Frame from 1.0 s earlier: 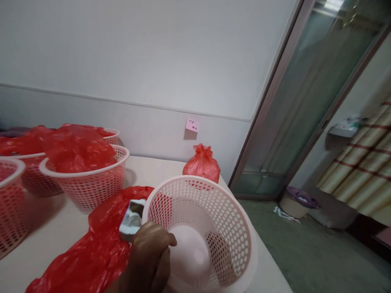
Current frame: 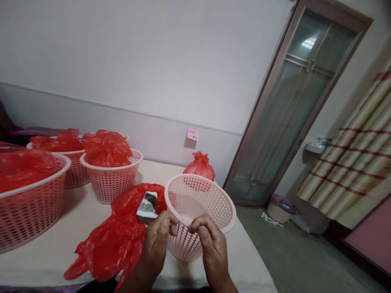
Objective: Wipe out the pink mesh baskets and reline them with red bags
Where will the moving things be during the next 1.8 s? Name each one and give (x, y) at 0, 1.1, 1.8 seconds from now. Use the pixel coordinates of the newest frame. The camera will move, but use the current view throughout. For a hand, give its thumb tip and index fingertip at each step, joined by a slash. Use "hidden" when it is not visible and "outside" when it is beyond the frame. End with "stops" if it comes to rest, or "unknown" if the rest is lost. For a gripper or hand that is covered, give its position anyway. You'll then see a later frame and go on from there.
left hand: (166, 217)/(176, 226) (106, 249)/(133, 285) (80, 230)/(113, 266)
right hand: (200, 225)/(194, 233) (184, 243)/(155, 277) (196, 236)/(158, 266)

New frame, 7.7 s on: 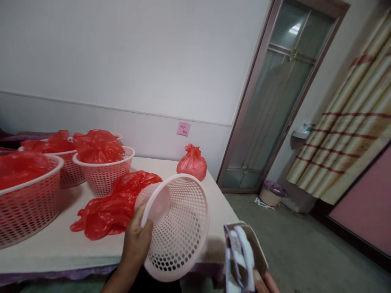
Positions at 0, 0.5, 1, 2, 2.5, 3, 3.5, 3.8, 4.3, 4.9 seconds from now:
empty pink mesh basket: (174, 225) (169, 238) (168, 238) (165, 227) (168, 225) (168, 208) (174, 217) (162, 213) (168, 216) (177, 210)
brown and white striped cloth: hidden (198, 216) (178, 191) (196, 244) (209, 205) (196, 239) (209, 246) (211, 231) (196, 254) (180, 262)
left hand: (152, 218)/(152, 200) (154, 237)/(160, 218) (156, 239)/(165, 221) (135, 233)/(129, 223) (139, 245)/(139, 244) (153, 242)/(150, 236) (130, 235)/(130, 224) (128, 235)/(130, 229) (141, 242)/(141, 236) (168, 254)/(163, 243)

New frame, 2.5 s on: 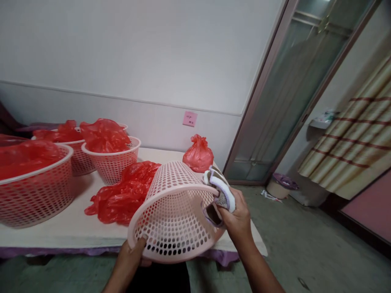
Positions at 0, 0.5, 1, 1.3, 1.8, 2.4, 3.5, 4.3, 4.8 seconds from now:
empty pink mesh basket: (176, 213) (175, 197) (182, 206) (170, 202) (175, 205) (185, 200) (170, 199) (192, 232) (192, 235)
brown and white striped cloth: (218, 195) (204, 228) (217, 236) (220, 221) (203, 242) (187, 249) (183, 269) (188, 194) (178, 205)
left hand: (147, 230)/(148, 230) (161, 229)/(158, 223) (138, 222)/(138, 211) (137, 222)/(138, 215) (150, 229)/(150, 223) (176, 241)/(171, 230) (156, 229)/(156, 227) (168, 259)/(165, 244) (158, 258)/(158, 247)
right hand: (219, 203)/(222, 189) (207, 218)/(207, 211) (217, 224)/(218, 221) (213, 216)/(217, 209) (202, 231)/(204, 225) (184, 239)/(184, 230) (186, 274)/(187, 260) (188, 188)/(191, 186) (172, 207)/(175, 200)

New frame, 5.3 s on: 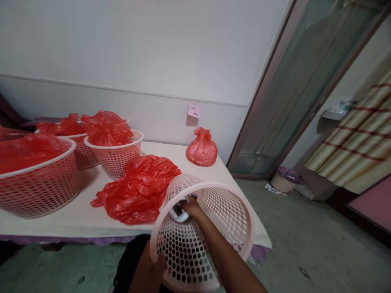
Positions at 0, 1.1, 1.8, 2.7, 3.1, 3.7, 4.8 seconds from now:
empty pink mesh basket: (199, 230) (200, 231) (203, 226) (211, 215) (212, 222) (212, 220) (216, 229)
brown and white striped cloth: (181, 210) (178, 211) (181, 221) (185, 224) (183, 223) (182, 237) (190, 220)
left hand: (164, 250)/(164, 235) (166, 245)/(165, 235) (170, 230)/(171, 223) (178, 220)/(175, 220) (172, 221)/(170, 233) (172, 218)/(168, 230) (182, 247)/(184, 241)
right hand: (180, 201)/(183, 199) (175, 201)/(172, 200) (188, 234)/(183, 233) (181, 258)/(176, 232) (191, 243)/(185, 236) (187, 265)/(180, 257) (192, 226)/(188, 220)

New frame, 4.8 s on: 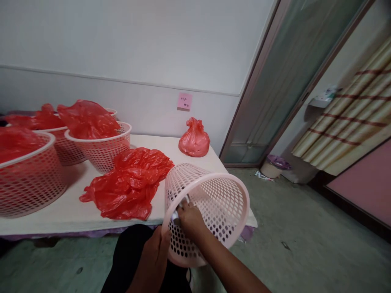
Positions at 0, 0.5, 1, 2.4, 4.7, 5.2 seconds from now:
empty pink mesh basket: (203, 213) (199, 207) (198, 203) (206, 209) (210, 215) (209, 208)
brown and white striped cloth: (180, 208) (176, 234) (177, 236) (178, 234) (188, 213) (180, 222)
left hand: (169, 232)/(173, 227) (159, 212)/(164, 213) (159, 197)/(157, 209) (168, 189)/(161, 202) (170, 208)/(166, 220) (170, 200)/(165, 213)
right hand: (182, 213)/(179, 208) (185, 250)/(181, 247) (189, 245)/(181, 234) (188, 250)/(179, 236) (199, 224)/(194, 221) (183, 247)/(176, 228)

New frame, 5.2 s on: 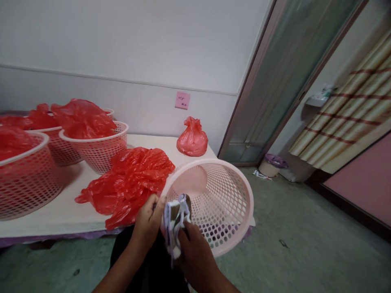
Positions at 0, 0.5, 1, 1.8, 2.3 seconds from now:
empty pink mesh basket: (206, 207) (208, 212) (207, 212) (210, 207) (209, 225)
brown and white striped cloth: (177, 221) (191, 216) (185, 231) (179, 211) (193, 222)
left hand: (166, 200)/(162, 213) (163, 206)/(164, 218) (165, 194)/(161, 206) (167, 212)/(170, 225) (162, 204)/(158, 217)
right hand: (179, 247)/(173, 228) (205, 223)/(200, 222) (192, 254)/(182, 239) (178, 232)/(171, 216) (204, 236)/(200, 235)

